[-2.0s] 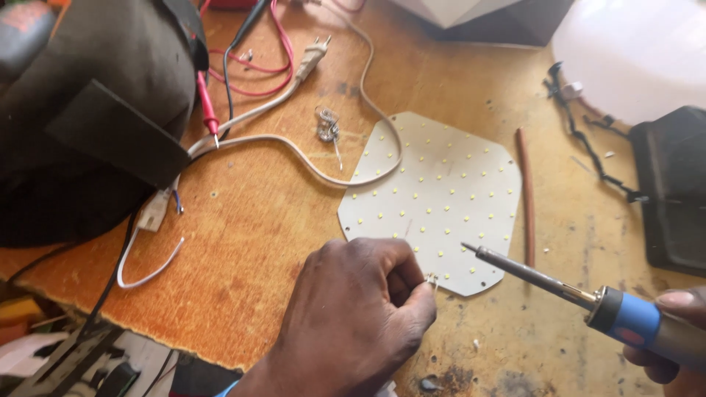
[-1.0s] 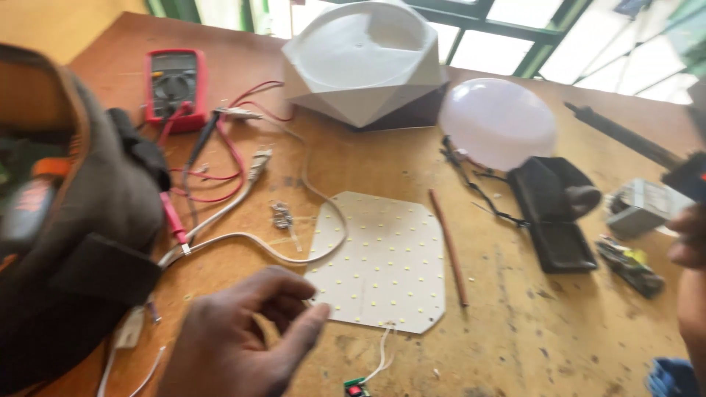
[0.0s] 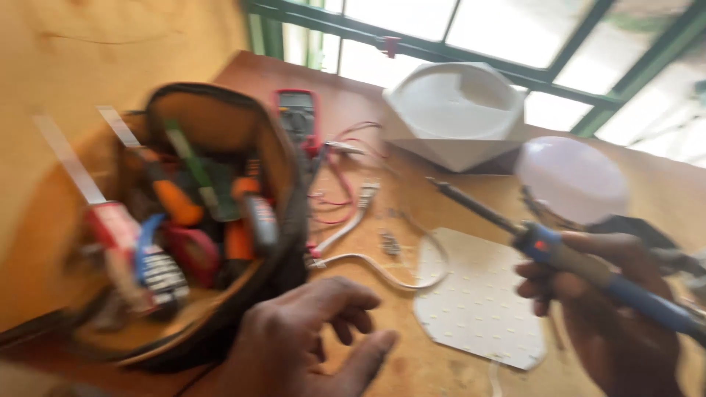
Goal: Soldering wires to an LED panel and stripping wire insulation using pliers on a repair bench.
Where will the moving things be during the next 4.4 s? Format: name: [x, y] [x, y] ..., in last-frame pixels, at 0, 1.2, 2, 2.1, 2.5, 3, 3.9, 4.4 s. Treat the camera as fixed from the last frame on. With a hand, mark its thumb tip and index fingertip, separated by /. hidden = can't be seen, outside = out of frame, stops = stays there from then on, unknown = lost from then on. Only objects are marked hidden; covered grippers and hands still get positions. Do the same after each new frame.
blue soldering iron: [546, 247] [548, 209] [545, 216] [544, 212] [542, 217] [542, 217] [549, 215] [542, 217]
green sandpaper strip: hidden [277, 104] [454, 203] [450, 197] [458, 199] [460, 199] [462, 193] [458, 193]
left hand: [381, 338]/[372, 308] [296, 123]/[265, 148] [451, 177]/[446, 186] [442, 172]/[439, 182] [453, 172]/[449, 185] stops
right hand: [558, 286]/[558, 244] [582, 228]/[550, 196] [567, 217]/[538, 207] [567, 216]/[539, 207] [570, 218]/[541, 210] [573, 217]/[540, 214] [574, 213]/[545, 204] [567, 217]/[541, 211]

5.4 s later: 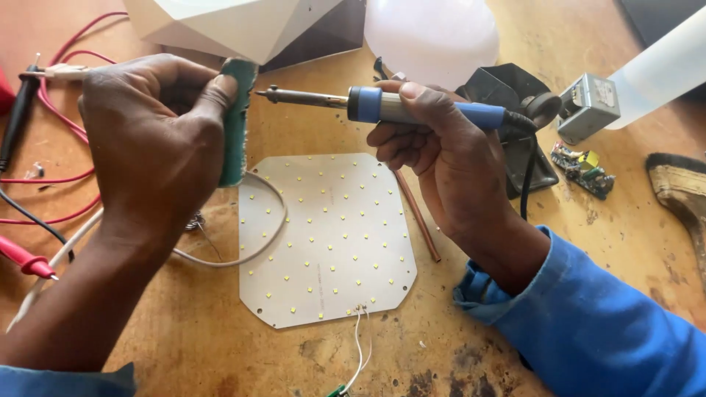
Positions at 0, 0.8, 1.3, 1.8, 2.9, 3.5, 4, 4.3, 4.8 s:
blue soldering iron: [377, 106] [363, 108] [420, 82] hidden [572, 144] stops
white LED panel: [325, 239] [325, 239] [325, 239] [325, 239] [341, 241] [325, 218] [316, 206] [319, 192] [327, 181]
green sandpaper strip: [236, 124] [232, 121] [226, 135] hidden [190, 134] stops
copper rod: [415, 210] [415, 210] [415, 210] [415, 210] [412, 175] [473, 391] [484, 157] [443, 165] [447, 157]
LED driver board with white cable: [336, 393] [336, 393] [336, 393] [336, 393] [336, 393] [336, 393] [336, 393] [336, 393] [389, 293]
left hand: [238, 73]/[238, 90] [217, 73]/[219, 91] [216, 89]/[213, 104] [274, 143]/[297, 108] [345, 289]/[345, 141] [336, 245]/[311, 126] [334, 218]/[279, 140] [344, 201]/[278, 136] [353, 186]/[293, 132]
right hand: [412, 92]/[379, 91] [387, 148]/[381, 103] [445, 106]/[449, 74] unknown

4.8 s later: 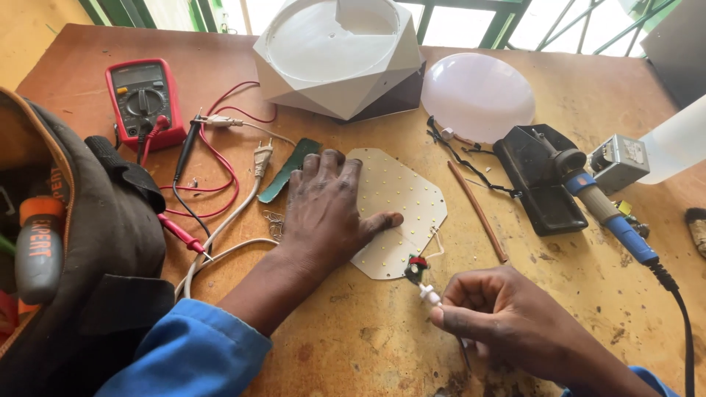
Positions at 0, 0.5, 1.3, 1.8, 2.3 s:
white LED panel: [382, 213] [391, 200] stops
LED driver board with white cable: [428, 293] [494, 226] [420, 209] [443, 225] [453, 192]
left hand: [402, 219]/[358, 174] [489, 320]/[490, 307] [431, 245]/[422, 259] [437, 251]/[444, 257] [435, 250]/[435, 258]
right hand: [430, 319]/[453, 330] [440, 290]/[446, 299] [448, 257]/[446, 262] [458, 233]/[453, 253] [480, 211]/[468, 242]

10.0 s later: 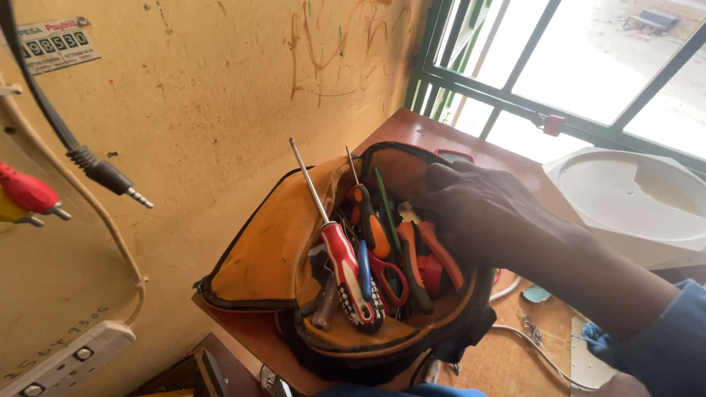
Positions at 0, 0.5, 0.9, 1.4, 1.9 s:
red-handled combination pliers: hidden hidden [427, 239] [591, 154] outside
right hand: [428, 219]/[428, 226] [443, 249]/[444, 249] [451, 198]/[449, 206] [617, 152]/[637, 165] outside

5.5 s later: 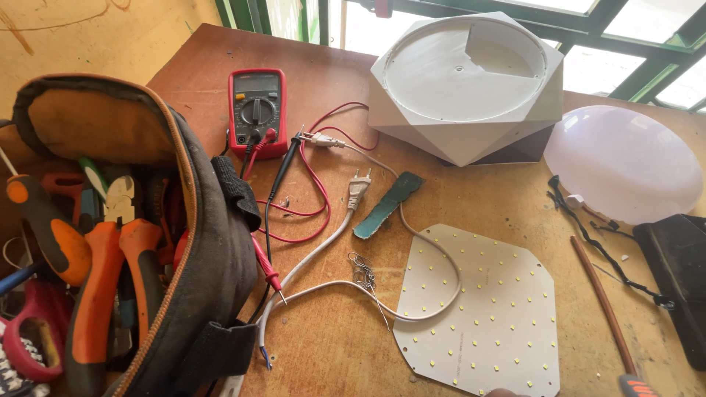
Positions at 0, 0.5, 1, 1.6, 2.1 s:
LED driver board with white cable: hidden hidden [540, 369] [500, 327] [512, 329]
red-handled combination pliers: hidden hidden outside [594, 336] [613, 341]

